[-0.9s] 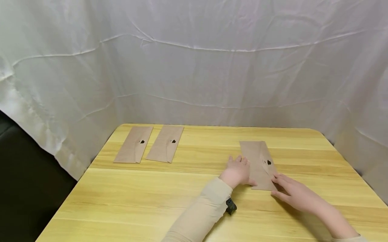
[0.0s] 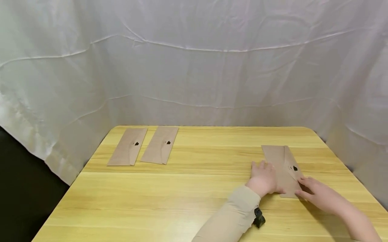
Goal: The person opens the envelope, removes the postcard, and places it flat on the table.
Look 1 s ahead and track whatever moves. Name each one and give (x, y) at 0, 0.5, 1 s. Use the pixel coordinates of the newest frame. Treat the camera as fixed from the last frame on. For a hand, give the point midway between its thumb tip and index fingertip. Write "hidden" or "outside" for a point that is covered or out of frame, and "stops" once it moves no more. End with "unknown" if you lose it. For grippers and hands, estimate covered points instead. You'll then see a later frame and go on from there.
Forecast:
right hand: (296, 184) (302, 181) (297, 172)

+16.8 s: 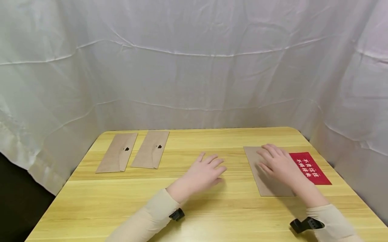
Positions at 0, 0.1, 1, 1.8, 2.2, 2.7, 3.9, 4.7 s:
brown paper envelope: (151, 149) (151, 149) (151, 149) (151, 149) (152, 148) (152, 149) (168, 156) (179, 161)
left hand: (224, 175) (220, 175) (188, 152) (158, 146) (152, 151) (151, 155) (167, 165) (177, 168)
right hand: (258, 158) (255, 159) (219, 163) (188, 170) (180, 170) (175, 172) (177, 178) (191, 184)

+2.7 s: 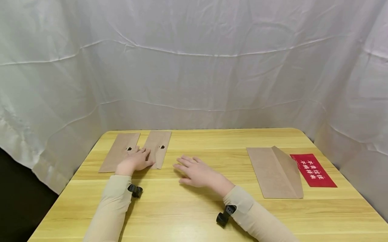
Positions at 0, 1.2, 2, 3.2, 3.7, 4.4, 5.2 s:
brown paper envelope: (155, 149) (171, 156) (181, 162) (202, 172) stops
left hand: (154, 155) (169, 165) (179, 169) (195, 179) (196, 180) unknown
right hand: (177, 173) (179, 179) (193, 185) (218, 196) (216, 197) (208, 189) (211, 185)

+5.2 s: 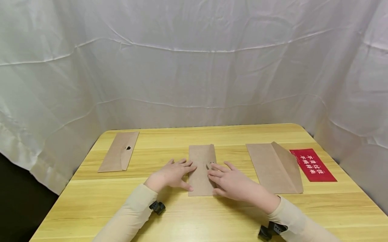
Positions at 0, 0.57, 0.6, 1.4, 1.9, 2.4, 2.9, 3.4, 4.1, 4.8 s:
right hand: (211, 183) (223, 172) (223, 172) (223, 171) (220, 168) stops

